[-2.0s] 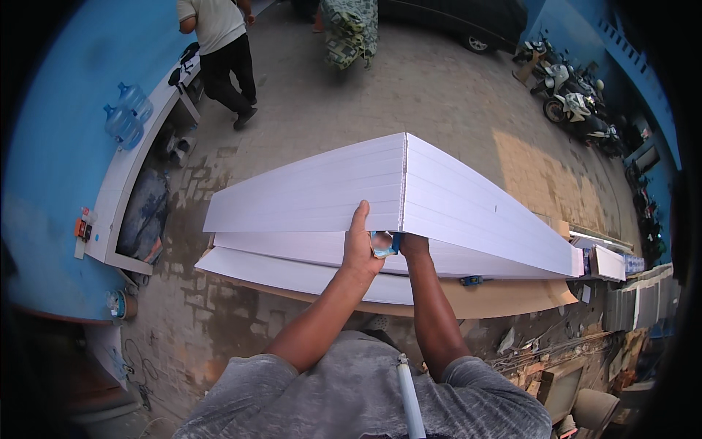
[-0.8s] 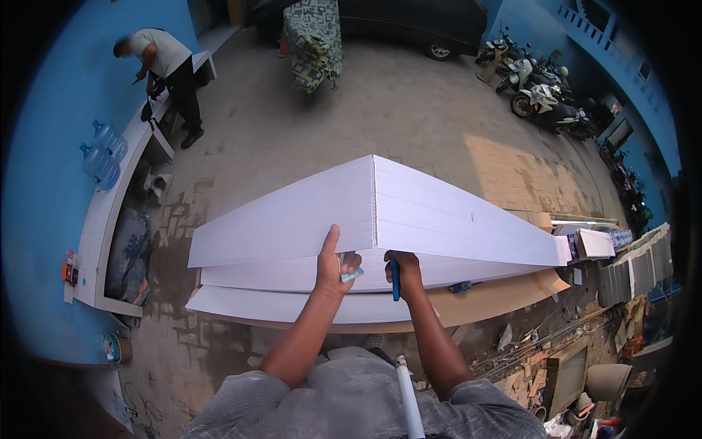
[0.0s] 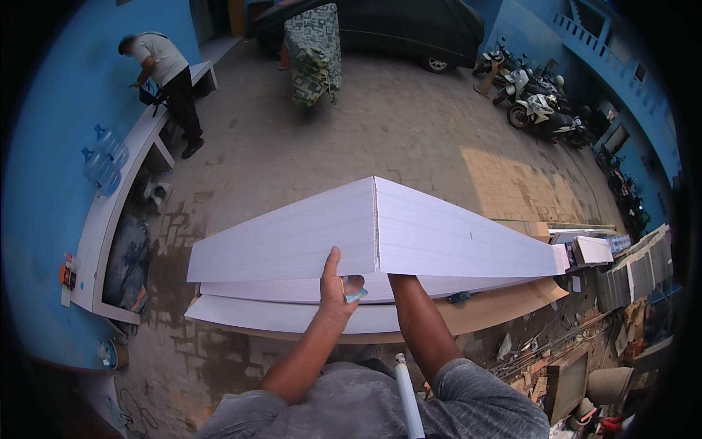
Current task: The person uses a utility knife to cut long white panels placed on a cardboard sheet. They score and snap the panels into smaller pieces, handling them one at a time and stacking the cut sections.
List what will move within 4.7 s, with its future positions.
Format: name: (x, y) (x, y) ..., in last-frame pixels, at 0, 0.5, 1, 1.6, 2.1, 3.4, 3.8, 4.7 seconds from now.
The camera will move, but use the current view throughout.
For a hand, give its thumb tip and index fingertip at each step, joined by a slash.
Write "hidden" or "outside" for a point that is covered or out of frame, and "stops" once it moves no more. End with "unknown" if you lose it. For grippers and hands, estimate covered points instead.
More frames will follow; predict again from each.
blue utility knife: hidden hidden hidden hidden (398, 322) (472, 359) (326, 355) (149, 366)
white plastic panel: (294, 238) (301, 235) (315, 223) (316, 202) (363, 207) (371, 329) (281, 319) (119, 370)
long white plastic panel: (461, 236) (462, 246) (455, 247) (463, 279) (481, 323) stops
left hand: (334, 247)/(351, 253) (334, 252)/(352, 257) (330, 245)/(346, 241) (330, 214)/(339, 221) (376, 225)/(384, 230) (272, 293)/(281, 287) (240, 317)/(251, 320) (134, 362)/(144, 362)
right hand: (395, 223)/(382, 219) (398, 240)/(385, 236) (395, 241)/(381, 238) (396, 281)/(385, 284) (396, 327)/(397, 328) (459, 362)/(468, 353) (329, 362)/(331, 342) (154, 368)/(147, 362)

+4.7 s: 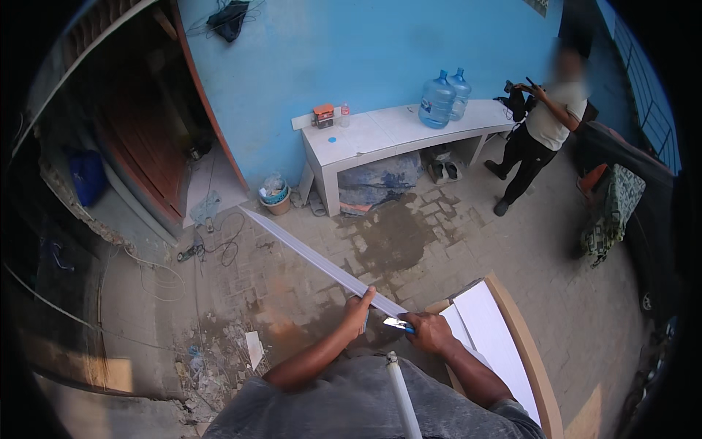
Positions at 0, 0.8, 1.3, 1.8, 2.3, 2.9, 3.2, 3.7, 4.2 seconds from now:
blue utility knife: (401, 325) (416, 405) outside outside hidden hidden hidden hidden hidden
white plastic panel: (340, 274) (454, 399) outside hidden hidden hidden hidden hidden hidden
left hand: (368, 291)/(372, 299) (376, 306)/(372, 304) (431, 402)/(431, 395) outside outside unknown
right hand: (406, 334)/(402, 319) (409, 412)/(416, 407) outside outside unknown

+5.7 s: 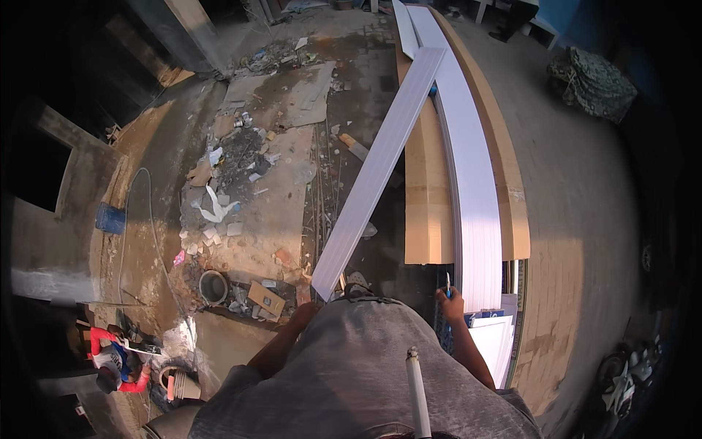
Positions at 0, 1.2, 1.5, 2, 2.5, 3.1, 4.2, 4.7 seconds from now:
blue utility knife: (449, 289) (398, 117) (410, 102) (401, 120) (380, 118) (368, 87) outside (431, 31)
long white plastic panel: (381, 165) (381, 165) (381, 165) (410, 122) (410, 114) (410, 62) (501, 11) (436, 32)
left hand: (320, 318)/(320, 311) (223, 123)/(220, 124) (263, 105)/(262, 108) (378, 29)/(380, 29) (433, 79)/(441, 80) (435, 27)/(438, 27) outside (432, 21)/(442, 27)
right hand: (438, 292)/(441, 295) (392, 114)/(395, 120) (404, 98)/(408, 106) (417, 120)/(411, 123) (387, 132)/(384, 132) (378, 94)/(379, 97) outside (437, 33)/(440, 28)

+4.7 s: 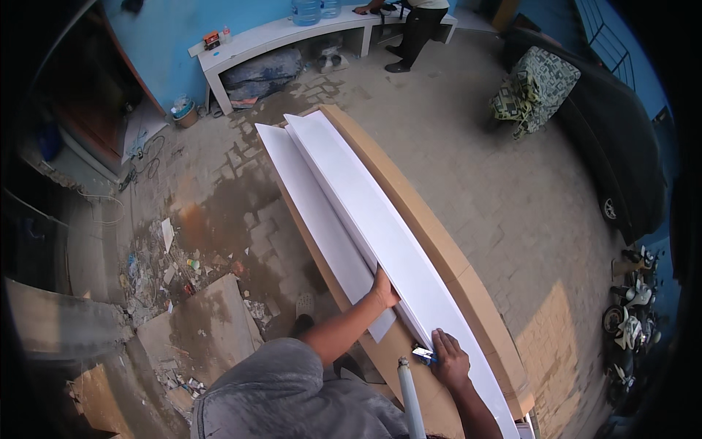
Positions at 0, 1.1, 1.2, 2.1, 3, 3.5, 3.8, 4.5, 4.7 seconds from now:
blue utility knife: (426, 354) (391, 344) (389, 348) (419, 368) (421, 371) (416, 375) (407, 367) (412, 320) (408, 321)
long white plastic panel: (389, 252) (443, 334) stops
white plastic panel: (318, 219) (331, 223) (328, 224) (367, 230) (364, 226) (355, 215) (352, 213) (349, 196) (355, 198)
left hand: (386, 253)/(407, 256) (353, 228)/(346, 224) (337, 218)/(332, 205) (345, 251)/(337, 246) (350, 236)/(342, 237) (353, 239)/(343, 240) (348, 239)/(338, 239) (331, 207)/(322, 208) (331, 205)/(322, 204)
right hand: (437, 353)/(436, 332) (384, 337)/(389, 336) (385, 333)/(388, 333) (411, 364)/(416, 362) (438, 364)/(434, 361) (433, 367)/(428, 365) (421, 354)/(417, 356) (405, 315)/(415, 316) (400, 315)/(408, 317)

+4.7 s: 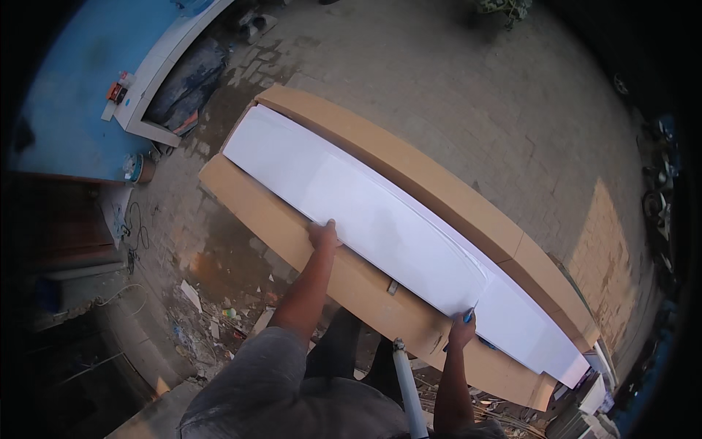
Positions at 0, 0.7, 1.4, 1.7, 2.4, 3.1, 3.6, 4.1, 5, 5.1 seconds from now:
blue utility knife: (468, 315) (455, 307) (486, 300) (487, 276) (490, 275) (471, 300) (456, 317) (483, 350) (527, 408) (546, 427)
long white plastic panel: (505, 318) (505, 318) (505, 318) (505, 318) (505, 318) (505, 318) (505, 318) (505, 318) (555, 364) (570, 386)
white plastic panel: (356, 209) (393, 231) (403, 237) (403, 237) (403, 237) (403, 237) (403, 237) (403, 237) (479, 316) (502, 336)
left hand: (332, 220)/(320, 222) (324, 213)/(316, 211) (474, 269)/(480, 254) (475, 268)/(481, 255) (476, 270)/(481, 256) (476, 270)/(479, 256) (476, 269)/(480, 254) (471, 269)/(479, 253) (448, 299)/(451, 287) (441, 309)/(443, 286)
right hand: (459, 313)/(468, 308) (450, 309)/(464, 301) (480, 308)/(490, 300) (479, 292)/(491, 277) (484, 293)/(493, 274) (466, 319)/(474, 300) (447, 338)/(458, 319) (473, 350)/(477, 347) (539, 401)/(535, 395) (556, 419)/(553, 413)

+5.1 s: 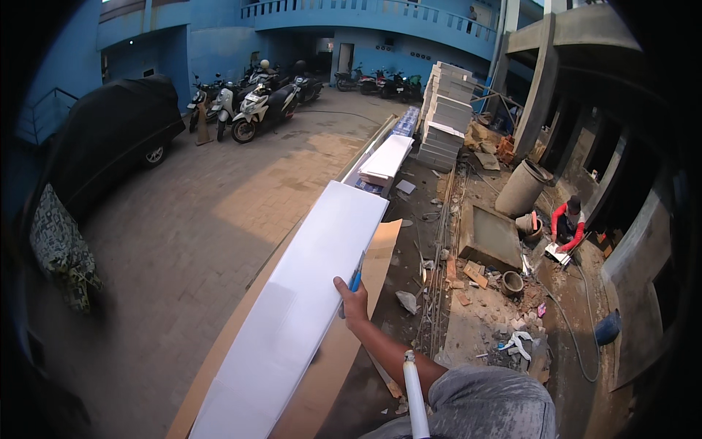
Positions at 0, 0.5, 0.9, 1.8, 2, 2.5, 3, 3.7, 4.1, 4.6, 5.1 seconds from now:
blue utility knife: (354, 282) (359, 316) (402, 222) (413, 265) (404, 259) (459, 229) (506, 196) (410, 117) (369, 136) (355, 165) (360, 141)
long white plastic panel: (313, 274) (296, 339) (353, 209) (380, 304) (376, 296) (428, 264) (478, 211) (394, 134) (370, 144) (360, 172) (376, 137)
white plastic panel: (236, 401) outside outside outside outside (233, 412) (212, 373) (265, 278) (333, 243) (387, 190) (364, 164)
left hand: (247, 431)/(243, 423) outside (267, 419)/(275, 412) (246, 422)/(248, 419) (242, 430)/(243, 427) (253, 390)/(254, 389) (233, 350)/(229, 354) (315, 228)/(305, 236) (367, 190)/(360, 199) (400, 144)/(395, 152) (406, 140)/(395, 148)
right hand: (336, 282)/(340, 282) (342, 309)/(345, 308) (356, 227)/(372, 219) (403, 267)/(408, 268) (394, 260)/(399, 262) (447, 230)/(450, 231) (496, 188)/(498, 189) (413, 118)/(411, 116) (372, 132)/(370, 132) (357, 164)/(355, 164) (358, 135)/(353, 145)

